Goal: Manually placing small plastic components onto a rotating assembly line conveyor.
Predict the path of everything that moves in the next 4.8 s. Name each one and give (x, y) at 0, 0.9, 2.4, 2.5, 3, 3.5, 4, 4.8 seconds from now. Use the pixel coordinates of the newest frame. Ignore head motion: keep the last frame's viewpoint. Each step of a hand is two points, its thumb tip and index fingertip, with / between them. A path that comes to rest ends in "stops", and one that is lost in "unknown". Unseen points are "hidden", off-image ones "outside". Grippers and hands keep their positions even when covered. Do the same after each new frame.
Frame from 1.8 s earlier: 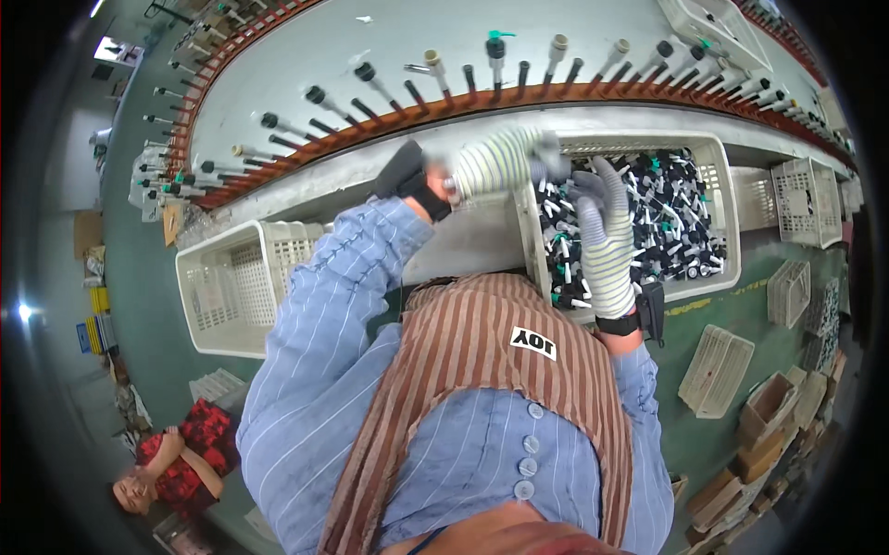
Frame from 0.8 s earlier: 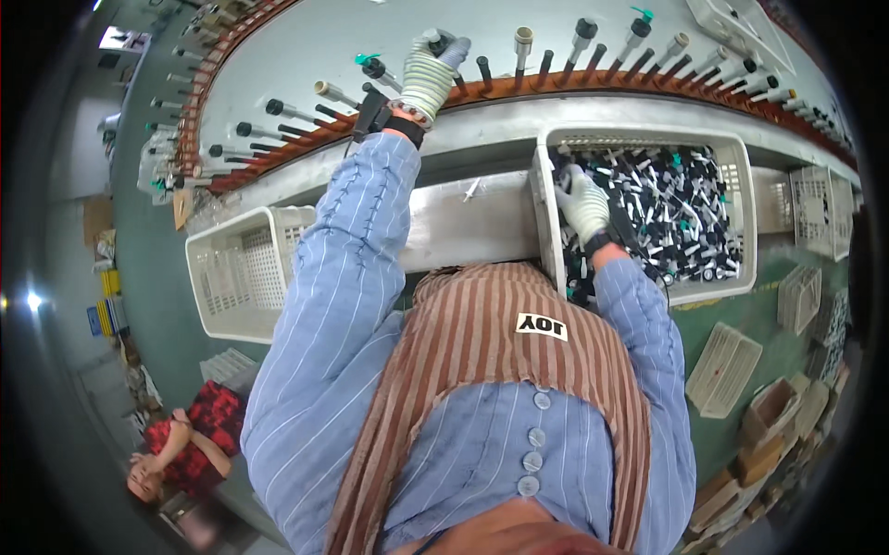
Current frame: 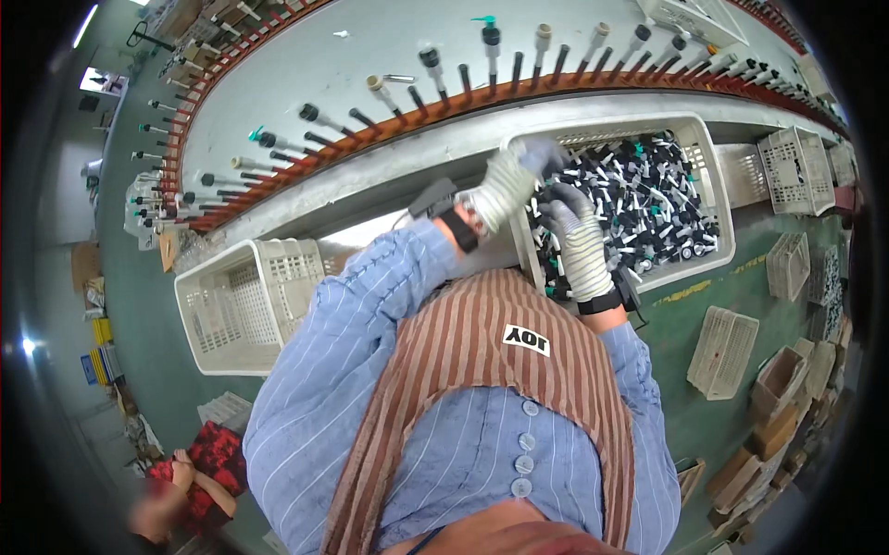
black pump head with white stem: (553, 161) (435, 42) (265, 114) (265, 114) (265, 114) (265, 114) (265, 114) hidden
black pump head with white stem: hidden hidden (506, 12) (500, 20) (223, 165) stops
black pump head with white stem: hidden hidden hidden hidden hidden hidden (565, 140) (473, 50)
left hand: (552, 148)/(562, 161) (436, 37)/(438, 54) (377, 217)/(368, 213) (366, 225)/(358, 224) (365, 203)/(359, 199) (361, 203)/(354, 198) (369, 213)/(371, 205) (374, 224)/(360, 213)
right hand: (558, 203)/(554, 188) (559, 195)/(559, 189) (570, 31)/(566, 41) (533, 26)/(539, 35) (572, 157)/(576, 165) (539, 190)/(541, 175) (612, 129)/(606, 134) (488, 36)/(490, 51)

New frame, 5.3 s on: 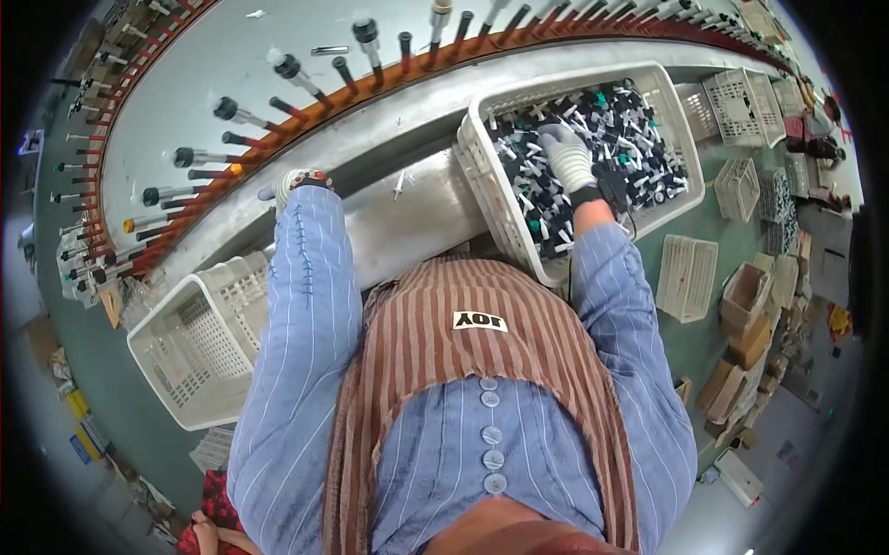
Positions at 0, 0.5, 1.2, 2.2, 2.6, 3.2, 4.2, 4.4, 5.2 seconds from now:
black pump head with white stem: hidden hidden outside (153, 176) (153, 176) (153, 176) (153, 176) (153, 176) hidden
left hand: (321, 224)/(304, 209) (322, 199)/(300, 202) (299, 222)/(302, 217) (287, 169)/(268, 169) (284, 160)/(273, 165) (330, 144)/(327, 142) (367, 149)/(362, 139) (367, 153)/(367, 133) (367, 158)/(364, 133)
right hand: (544, 133)/(543, 131) (516, 148)/(512, 137) outside (585, 146)/(582, 143) (530, 135)/(546, 138) (619, 1)/(586, 8) (593, 115)/(584, 113) (579, 136)/(579, 134) (610, 31)/(600, 35)

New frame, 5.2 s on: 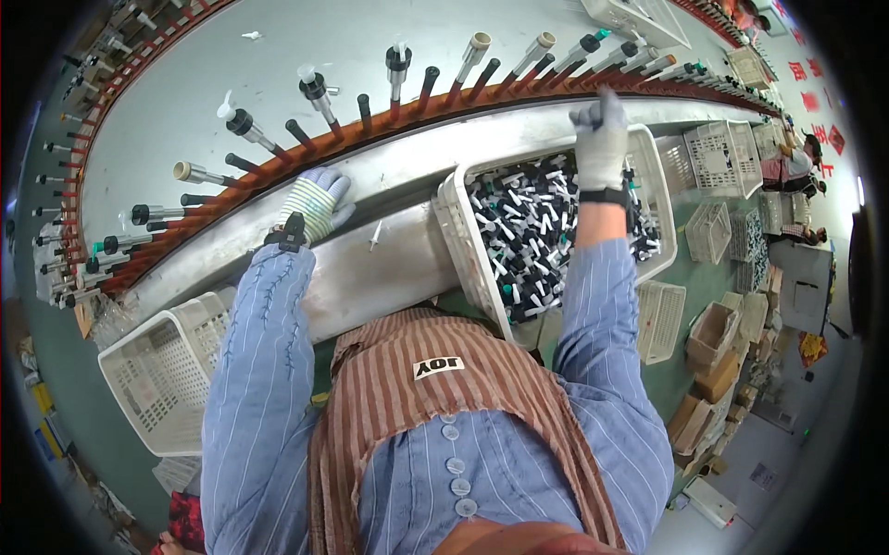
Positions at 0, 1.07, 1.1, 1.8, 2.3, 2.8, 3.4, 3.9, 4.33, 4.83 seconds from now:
black pump head with white stem: (586, 117) (366, 60) (366, 60) (366, 60) (366, 60) (366, 60) (366, 60) hidden hidden hidden
black pump head with white stem: hidden hidden hidden hidden (523, 145) (362, 54) (148, 182) stops
black pump head with white stem: hidden hidden hidden hidden hidden hidden hidden (568, 172) (486, 33) (394, 66)
right hand: (601, 97)/(590, 100) (556, 182)/(549, 183) (567, 187)/(558, 191) (522, 211)/(516, 201) (555, 123)/(533, 128) (402, 60)/(407, 72) (538, 165)/(540, 159) (568, 176)/(567, 173) (513, 14)/(481, 31) (387, 72)/(390, 62)

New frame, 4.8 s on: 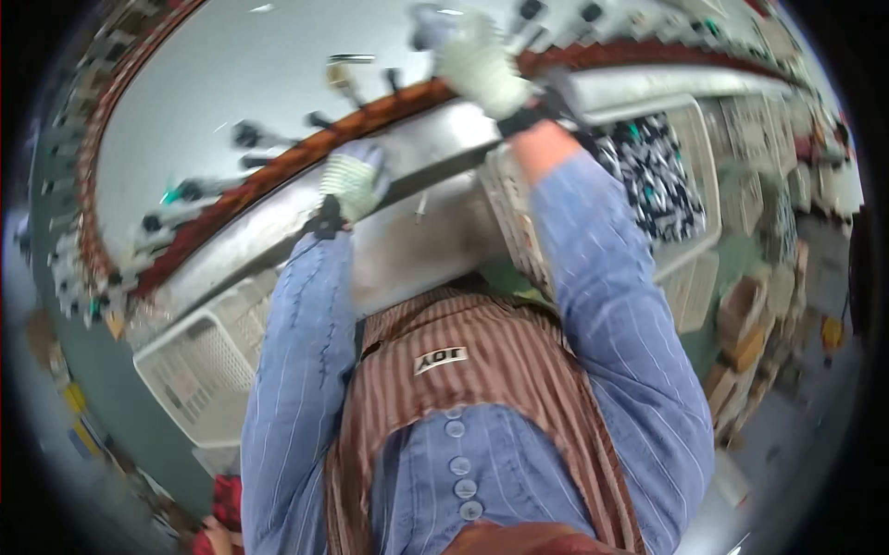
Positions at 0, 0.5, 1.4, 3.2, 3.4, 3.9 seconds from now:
black pump head with white stem: (424, 31) (298, 80) (298, 80) hidden hidden hidden
black pump head with green nozzle: hidden hidden (639, 124) (198, 171) stops
black pump head with white stem: hidden hidden hidden (577, 5) (510, 1) (423, 29)
right hand: (420, 38)/(423, 26) (522, 129)/(519, 119) (604, 104)/(599, 94) outside/(567, 4) outside (403, 19)/(407, 32)

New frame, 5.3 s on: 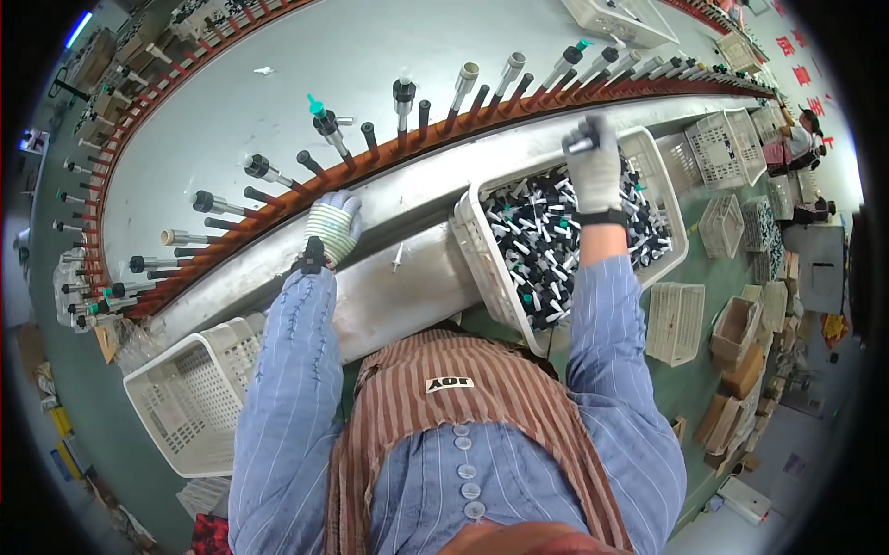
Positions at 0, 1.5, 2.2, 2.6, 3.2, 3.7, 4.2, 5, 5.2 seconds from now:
black pump head with white stem: (582, 142) (165, 240) (165, 240) (165, 240) (165, 240) (165, 240) hidden hidden hidden
black pump head with white stem: hidden hidden (555, 75) (557, 135) (239, 137) (147, 259) stops
right hand: (597, 123)/(587, 128) (619, 251)/(622, 243) (556, 61)/(560, 59) (601, 118)/(594, 123) (366, 83)/(363, 106) (322, 172)/(321, 146) (554, 232)/(558, 229) (596, 55)/(592, 57) (622, 25)/(611, 20)

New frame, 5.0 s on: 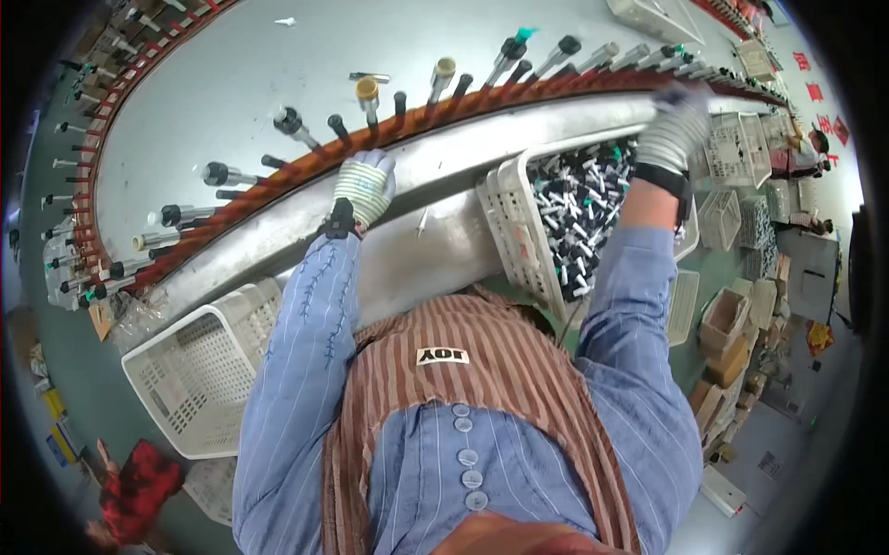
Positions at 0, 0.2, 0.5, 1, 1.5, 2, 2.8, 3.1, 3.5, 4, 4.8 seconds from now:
black pump head with white stem: hidden hidden hidden (581, 147) (209, 182) (174, 221) (174, 221) hidden hidden hidden hidden
black pump head with white stem: hidden hidden hidden hidden hidden hidden (509, 224) (314, 137) (232, 143) (162, 205) hidden
left hand: (387, 176)/(388, 167) (387, 174)/(390, 162) (384, 173)/(388, 162) (383, 175)/(383, 164) (371, 163)/(365, 156) (396, 172)/(399, 161) (493, 193)/(515, 189) (317, 128)/(354, 137) (238, 142)/(240, 139) (175, 203)/(164, 200) (546, 267)/(573, 230)
right hand: (646, 48)/(638, 48) (673, 26)/(660, 17) (573, 167)/(582, 172) (584, 128)/(579, 135) (215, 166)/(223, 165) (292, 229)/(283, 195) (496, 226)/(505, 196) (520, 237)/(523, 207) (583, 236)/(581, 224) (545, 218)/(549, 208) (544, 268)/(537, 259)

